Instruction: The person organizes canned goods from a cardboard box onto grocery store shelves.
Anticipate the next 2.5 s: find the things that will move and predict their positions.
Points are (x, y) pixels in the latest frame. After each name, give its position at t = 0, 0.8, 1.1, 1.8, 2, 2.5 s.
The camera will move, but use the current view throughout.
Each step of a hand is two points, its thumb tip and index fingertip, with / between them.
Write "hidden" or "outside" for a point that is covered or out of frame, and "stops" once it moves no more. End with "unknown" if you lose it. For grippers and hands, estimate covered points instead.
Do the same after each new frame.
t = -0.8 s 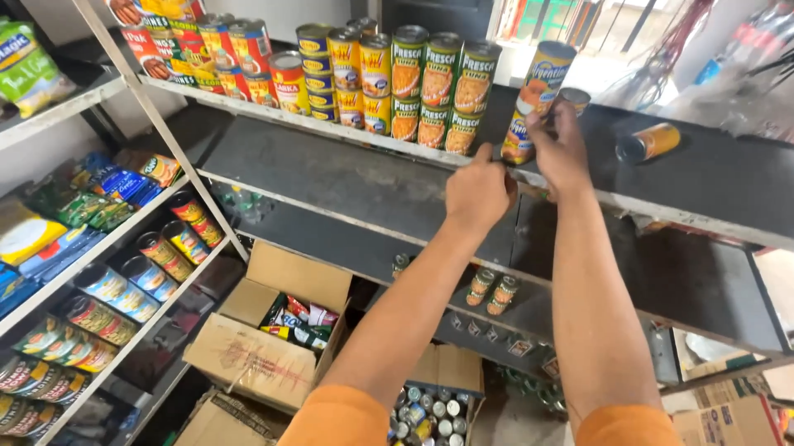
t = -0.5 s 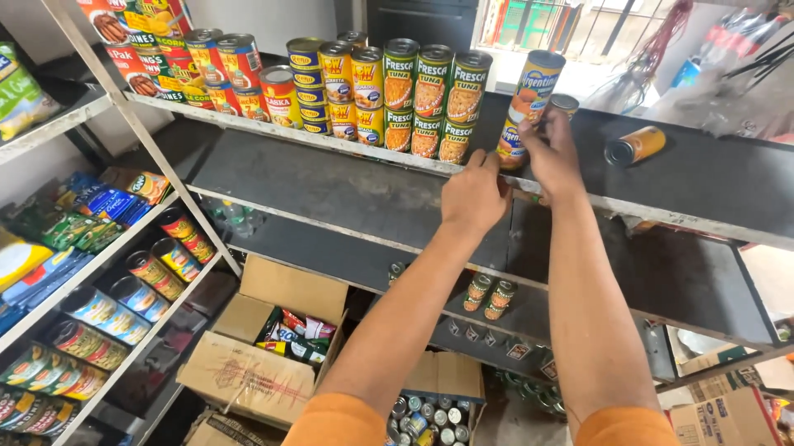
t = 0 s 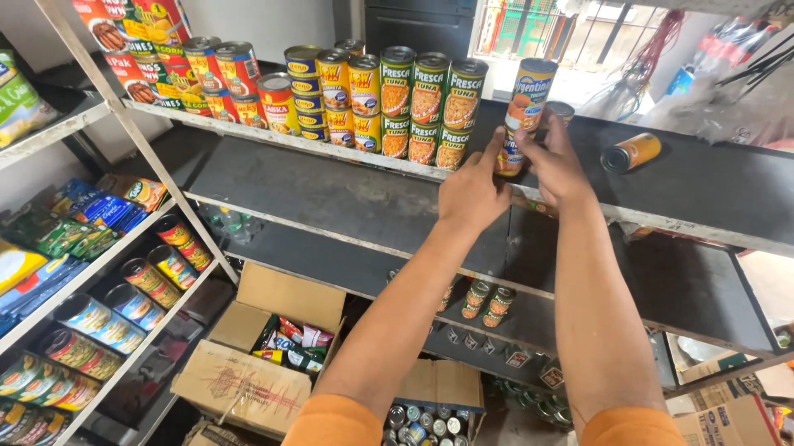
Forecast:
blue and yellow Argentina can: (530, 94) (529, 95) (518, 88) (510, 94) stops
blue and yellow Argentina can: (510, 151) (507, 152) (493, 144) (484, 144) stops
left hand: (505, 187)/(499, 126) (499, 189)/(499, 126) (496, 196)/(491, 140) (498, 208)/(483, 148) stops
right hand: (519, 130)/(531, 112) (518, 130)/(515, 118) (510, 128)/(501, 114) (502, 131)/(493, 121) (499, 133)/(492, 120) (500, 129)/(496, 114)

